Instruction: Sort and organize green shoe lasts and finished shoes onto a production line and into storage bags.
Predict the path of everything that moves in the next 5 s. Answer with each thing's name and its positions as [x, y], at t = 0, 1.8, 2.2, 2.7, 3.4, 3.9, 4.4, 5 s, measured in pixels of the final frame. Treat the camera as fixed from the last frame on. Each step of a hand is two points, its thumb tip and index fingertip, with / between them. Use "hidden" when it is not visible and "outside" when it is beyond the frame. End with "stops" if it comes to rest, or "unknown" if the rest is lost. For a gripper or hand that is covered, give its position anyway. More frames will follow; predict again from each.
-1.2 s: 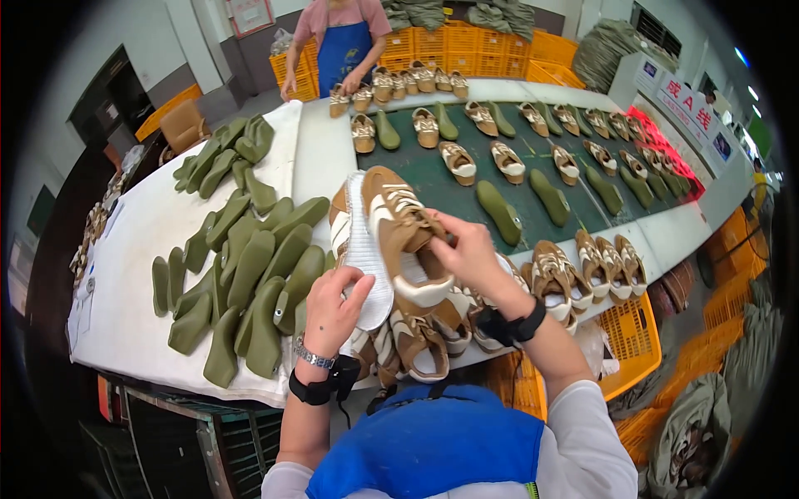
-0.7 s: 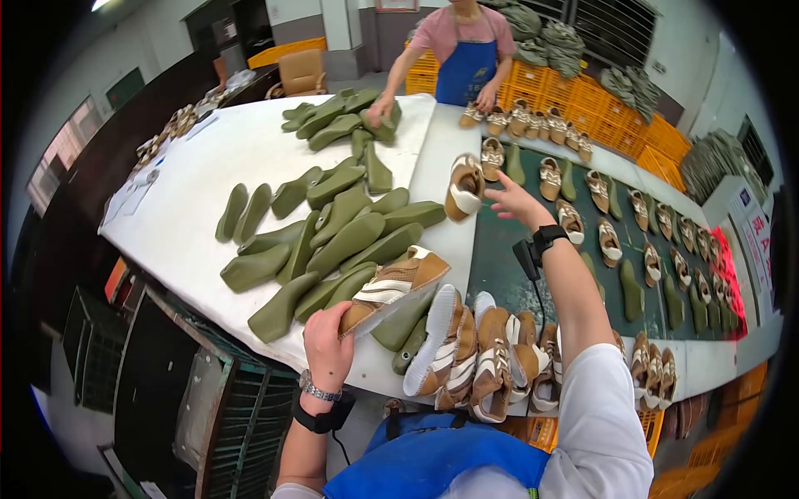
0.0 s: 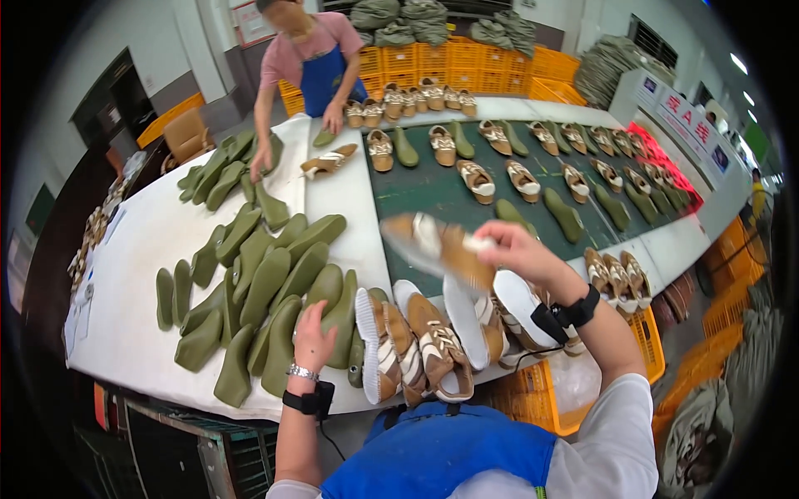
brown and white sneaker: [437, 247] [602, 245] [443, 218] [417, 196] stops
green shoe last: [321, 297] [451, 222] [456, 251] [456, 233] [474, 230] stops
green shoe last: [358, 349] [358, 349] [358, 349] [358, 349] [358, 349] [359, 343] [358, 278] [361, 271]
green shoe last: [341, 318] [341, 318] [341, 318] [341, 318] [332, 302] [339, 307] [329, 277] [330, 277]
brown and white sneaker: [472, 318] [472, 318] [472, 318] [472, 318] [477, 301] [495, 273] [487, 267] [463, 284]
brown and white sneaker: [375, 346] [375, 346] [375, 346] [375, 346] [375, 346] [375, 346] [375, 346] [362, 323]
left hand: [332, 331]/[319, 302] [466, 248]/[454, 250] [538, 357]/[562, 334] [469, 414]/[502, 374] [327, 326]/[311, 310] [358, 363]/[345, 337] [349, 313]/[334, 307] [348, 349]/[347, 341]
right hand: [481, 252]/[473, 244] [610, 274]/[607, 251] [457, 229]/[452, 219] [456, 218]/[442, 217] [494, 344]/[499, 312] [526, 304]/[528, 289] [523, 307]/[522, 289] [511, 310]/[488, 302]

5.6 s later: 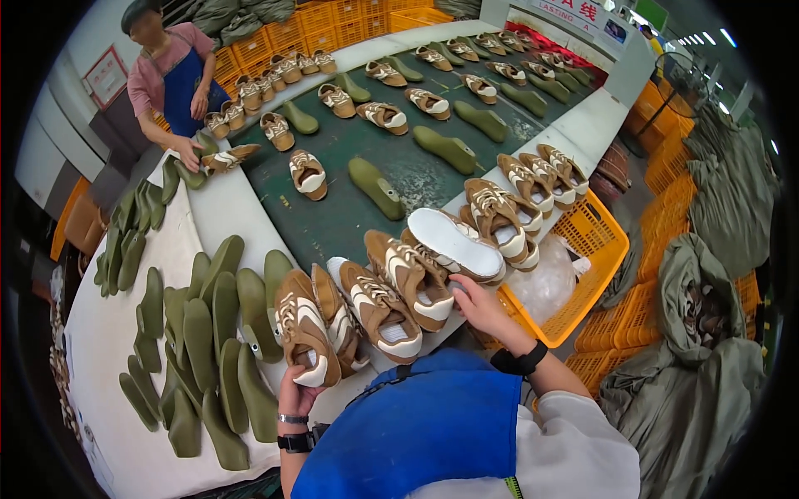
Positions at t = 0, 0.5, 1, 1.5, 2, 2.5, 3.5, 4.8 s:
green shoe last: [278, 277] [278, 277] [280, 280] [282, 282] [284, 285] [301, 217] [337, 210] [337, 210]
green shoe last: [256, 312] [256, 312] [256, 312] [256, 312] [256, 312] [256, 312] [262, 305] [268, 300]
brown and white sneaker: [303, 327] [310, 338] [310, 333] [310, 327] [310, 321] [310, 321] [310, 321] [308, 290]
left hand: [304, 365]/[314, 360] [293, 356]/[297, 351] [269, 320]/[249, 308] [293, 325]/[267, 298] [286, 306]/[263, 286] [305, 227]/[291, 211] [276, 327]/[253, 307] [280, 355]/[292, 332]
right hand: [455, 287]/[450, 280] [425, 322]/[421, 303] [425, 313]/[420, 301] [523, 384]/[522, 380] [507, 322]/[504, 318] [504, 315]/[501, 311] [494, 343]/[491, 339] [521, 372]/[519, 369]

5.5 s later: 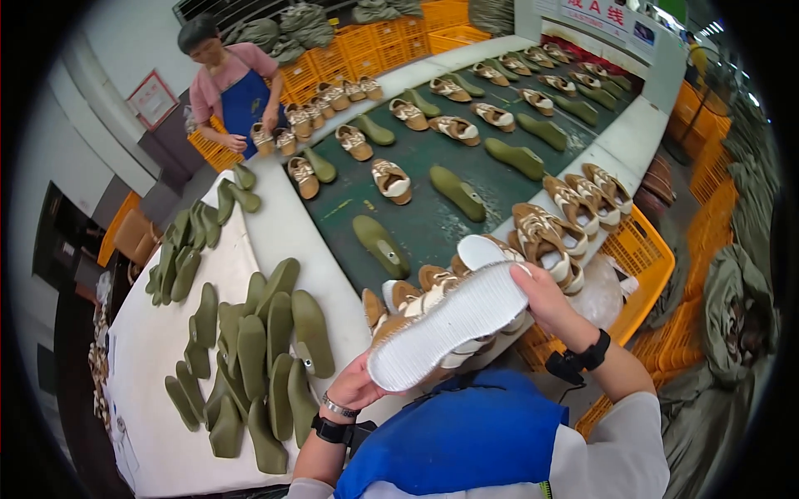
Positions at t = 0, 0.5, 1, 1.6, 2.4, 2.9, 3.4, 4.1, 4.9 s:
green shoe last: [312, 332] [312, 332] [312, 332] [332, 335] [349, 332] [349, 332] [349, 332] [349, 332] [346, 314]
green shoe last: [302, 402] [302, 402] [302, 402] [302, 402] [299, 390] [323, 350] stops
green shoe last: [281, 395] [281, 395] [281, 395] [281, 395] [281, 395] [285, 397] [298, 393] [310, 378] [310, 378]
green shoe last: [266, 439] [266, 439] [266, 439] [266, 439] [266, 439] [266, 439] [266, 439] [296, 421] [300, 414]
brown and white sneaker: [447, 324] [325, 232] [357, 211] stops
left hand: [373, 367]/[392, 338] [334, 254]/[332, 239] [329, 278]/[322, 262] [348, 344]/[328, 328] [326, 411]/[304, 399] [307, 409]/[277, 398] [312, 411]/[295, 408] [291, 428]/[288, 423] [367, 357]/[359, 338]
right hand: [513, 267]/[497, 270] [567, 316]/[563, 319] [553, 376]/[553, 382] [536, 376]/[539, 380] [532, 361]/[537, 365] [527, 367]/[532, 368] [527, 365]/[531, 364] [516, 370]/[519, 369] [523, 375]/[524, 377]

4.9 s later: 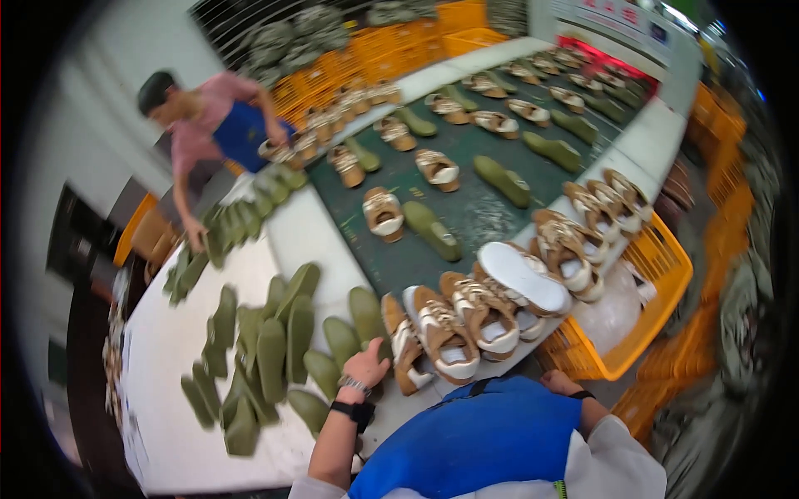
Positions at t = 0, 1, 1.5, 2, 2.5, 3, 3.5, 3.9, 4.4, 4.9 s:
green shoe last: [367, 318] [359, 327] [359, 327] [359, 327] [359, 327] [359, 327] [359, 327] [359, 327] [359, 327] [349, 329]
brown and white sneaker: [403, 343] [403, 343] [395, 341] [393, 340] [382, 338] [415, 334] [446, 323] [436, 329] [407, 337] [407, 337]
brown and white sneaker: [442, 333] [442, 333] [442, 333] [442, 333] [426, 341] [456, 328] [483, 309] [485, 302] stops
brown and white sneaker: [523, 277] [512, 276] [510, 286] [542, 259] stops
brown and white sneaker: [563, 249] [563, 249] [563, 249] [563, 249] [563, 249] [560, 246] [577, 225] stops
brown and white sneaker: [591, 211] [591, 211] [591, 211] [591, 211] [581, 219] [566, 225] hidden hidden hidden hidden
brown and white sneaker: [614, 205] [614, 205] [614, 205] [608, 200] [601, 209] [574, 215] hidden hidden hidden hidden
brown and white sneaker: [628, 195] [628, 195] [628, 195] [628, 195] [622, 190] [587, 196] [598, 191] stops
left hand: [387, 361]/[379, 342] [375, 355]/[368, 335] [392, 369]/[375, 350] [402, 360]/[386, 353] [402, 374]/[374, 360] [427, 351]/[404, 351] [444, 343]/[428, 343] [438, 360]/[423, 350] [326, 414]/[311, 399] [326, 427]/[316, 418]
right hand: [540, 380]/[542, 382] [533, 304]/[545, 277] [540, 330]/[534, 308] [624, 219]/[620, 214] [626, 211]/[629, 193] [596, 217]/[590, 208] [610, 207]/[600, 192] [574, 234]/[562, 214] [417, 406]/[400, 389] [365, 357]/[355, 340]

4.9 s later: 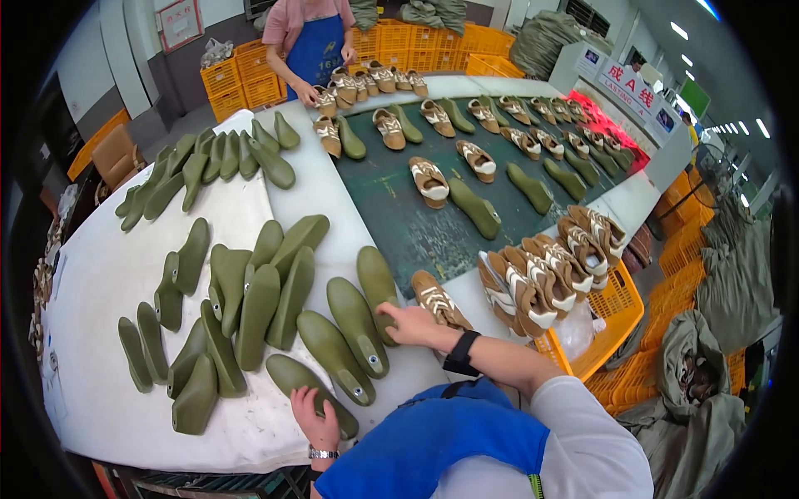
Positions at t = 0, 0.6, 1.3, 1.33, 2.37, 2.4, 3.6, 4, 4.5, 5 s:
green shoe last: [378, 292] [397, 225] [427, 220] stops
green shoe last: [357, 327] [357, 327] [357, 327] [357, 327] [357, 327] [357, 327] [357, 327] [364, 331] [428, 309] [426, 303]
green shoe last: [335, 357] [335, 357] [335, 357] [335, 357] [335, 357] [335, 357] [335, 357] [334, 353] [395, 310] [392, 308]
green shoe last: [310, 393] [306, 391] [308, 392] [310, 390] [308, 402] [308, 402] [307, 400] [321, 386] [367, 334] [366, 336]
green shoe last: [292, 297] [292, 297] [292, 297] [292, 297] [292, 297] [292, 297] [292, 297] [292, 297] [292, 297] [318, 295]
brown and white sneaker: [439, 304] [439, 304] [433, 310] [436, 310] [387, 349] [386, 348] [388, 192] stops
left hand: [326, 404]/[315, 393] [326, 409]/[316, 397] [321, 408]/[313, 397] [320, 407]/[313, 396] [313, 338]/[310, 342] [311, 337]/[310, 342] [314, 402]/[294, 393] [342, 399]/[310, 381] [360, 328]/[336, 313] [341, 338]/[323, 310]
right hand: [389, 326]/[380, 306] [416, 260]/[407, 250] [446, 329]/[447, 324] [455, 350]/[451, 339] [451, 302]/[423, 318] [449, 302]/[421, 317] [357, 292]/[349, 282] [357, 366]/[344, 345] [397, 336]/[395, 318] [395, 335]/[393, 318]

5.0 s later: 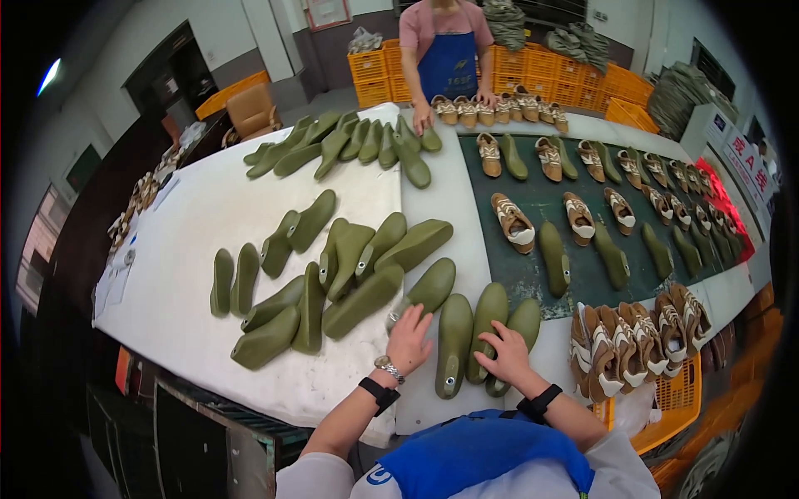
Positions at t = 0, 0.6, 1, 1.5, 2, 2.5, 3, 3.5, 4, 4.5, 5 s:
green shoe last: [424, 293] [422, 336] stops
green shoe last: [363, 301] [363, 301] [370, 316] [383, 325] [384, 341] stops
green shoe last: [416, 245] [416, 245] [416, 245] [416, 245] [417, 243] [456, 250] [432, 265] [458, 240] stops
green shoe last: [382, 243] [382, 243] [382, 243] [382, 243] [382, 243] [382, 243] [386, 246] [431, 244] stops
green shoe last: [348, 256] [348, 256] [348, 256] [348, 256] [348, 256] [348, 256] [348, 256] [348, 256] [389, 205] [398, 238] [398, 238]
green shoe last: [332, 249] [332, 249] [332, 249] [332, 249] [332, 249] [332, 249] [332, 249] [332, 249] [332, 249] [343, 236] [377, 247]
left hand: [429, 340]/[423, 308] [413, 346]/[401, 323] [379, 358]/[366, 323] [379, 357]/[362, 335] [400, 266]/[388, 247] [422, 258]/[430, 239] [380, 265]/[370, 243] [413, 248]/[399, 227] [391, 233]/[389, 201] [350, 258]/[343, 241] [377, 254]/[361, 241]
right hand: [479, 354]/[484, 338] [480, 355]/[484, 339] [480, 356]/[484, 340] [480, 354]/[483, 338] [478, 356]/[482, 340] [479, 353]/[483, 335] [463, 275]/[471, 259] [460, 258]/[474, 251] stops

